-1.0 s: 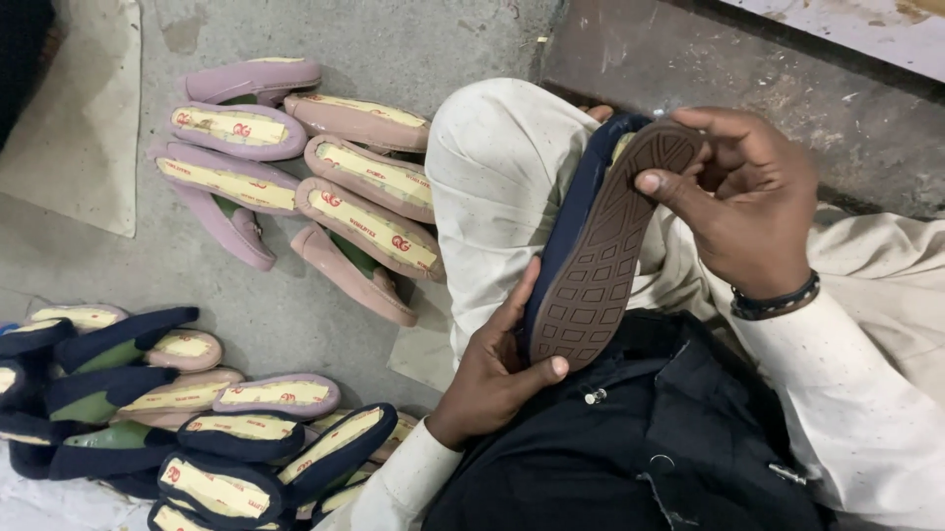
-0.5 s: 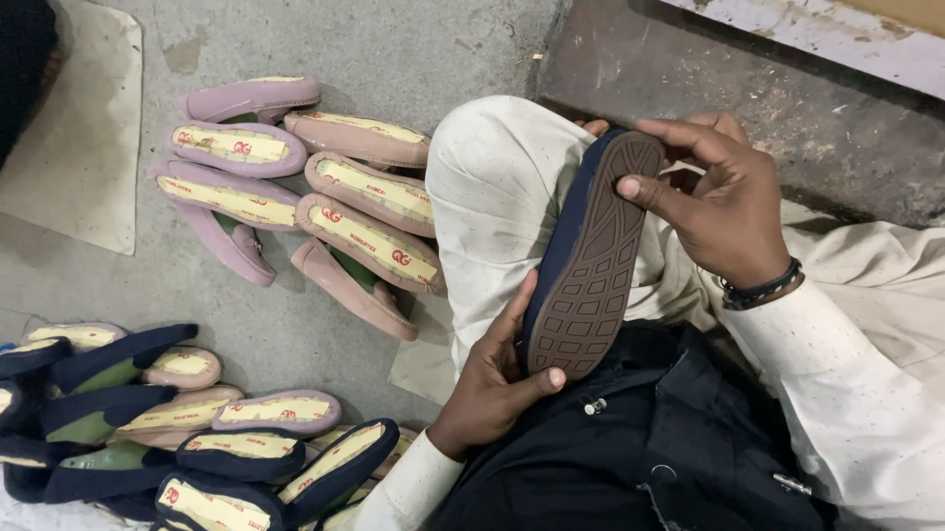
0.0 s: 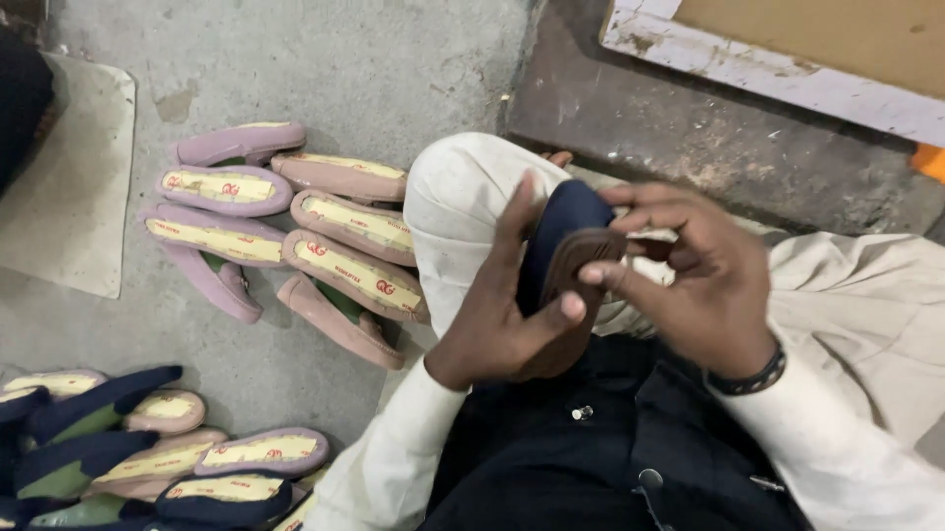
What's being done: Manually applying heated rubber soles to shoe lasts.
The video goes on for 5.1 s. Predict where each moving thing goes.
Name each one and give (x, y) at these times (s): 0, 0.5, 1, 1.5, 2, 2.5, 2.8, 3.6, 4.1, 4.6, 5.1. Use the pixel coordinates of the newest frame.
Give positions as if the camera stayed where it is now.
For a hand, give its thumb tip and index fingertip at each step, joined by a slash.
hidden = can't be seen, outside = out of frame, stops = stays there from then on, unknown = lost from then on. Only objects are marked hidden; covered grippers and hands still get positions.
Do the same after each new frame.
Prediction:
navy shoe with brown rubber sole: (569, 273) (586, 278) (579, 288) (562, 302) (541, 301) (544, 298) (565, 280) (557, 277) (556, 266) (562, 271) (650, 299)
left hand: (580, 305)/(544, 199) (600, 254)/(609, 194) (565, 173)/(605, 132) (572, 235)/(551, 176) (569, 303)/(513, 254) (557, 277)/(512, 251) (579, 286)/(552, 242) (556, 283)/(535, 249) (559, 266)/(524, 246) (552, 259)/(533, 237) (641, 374)/(624, 264)
right hand: (590, 267)/(617, 226) (610, 259)/(636, 247) (657, 179)/(627, 151) (577, 221)/(583, 168) (556, 269)/(560, 203) (576, 274)/(567, 240) (592, 403)/(622, 279) (590, 323)/(607, 282) (552, 231)/(578, 218) (582, 138)/(567, 144) (743, 211)/(703, 158)

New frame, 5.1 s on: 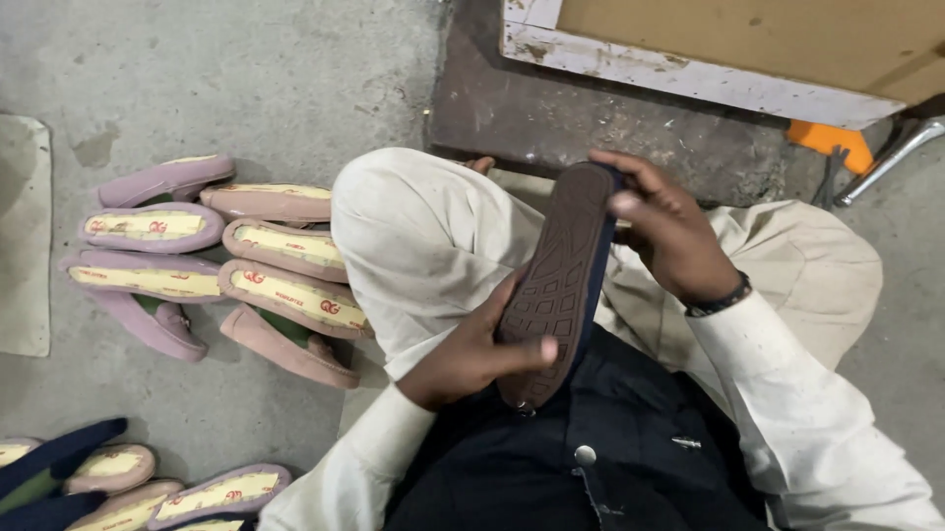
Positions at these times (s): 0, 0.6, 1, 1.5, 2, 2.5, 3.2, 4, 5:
navy shoe with brown rubber sole: (561, 283) (526, 271) (525, 270) (525, 271) (518, 276) (531, 280) (550, 276) (580, 214) (580, 261)
left hand: (555, 353)/(539, 254) (527, 277)/(504, 175) (541, 292)/(521, 212) (555, 279)/(516, 212) (521, 266)/(507, 210) (528, 255)/(539, 218) (534, 212)/(525, 187) (518, 85)/(519, 160) (603, 233)/(582, 208)
right hand: (626, 193)/(594, 150) (575, 335)/(574, 281) (563, 330)/(570, 288) (540, 289)/(568, 285) (525, 287)/(530, 225) (537, 270)/(546, 232) (584, 223)/(569, 196) (584, 315)/(607, 203) (611, 206)/(594, 185)

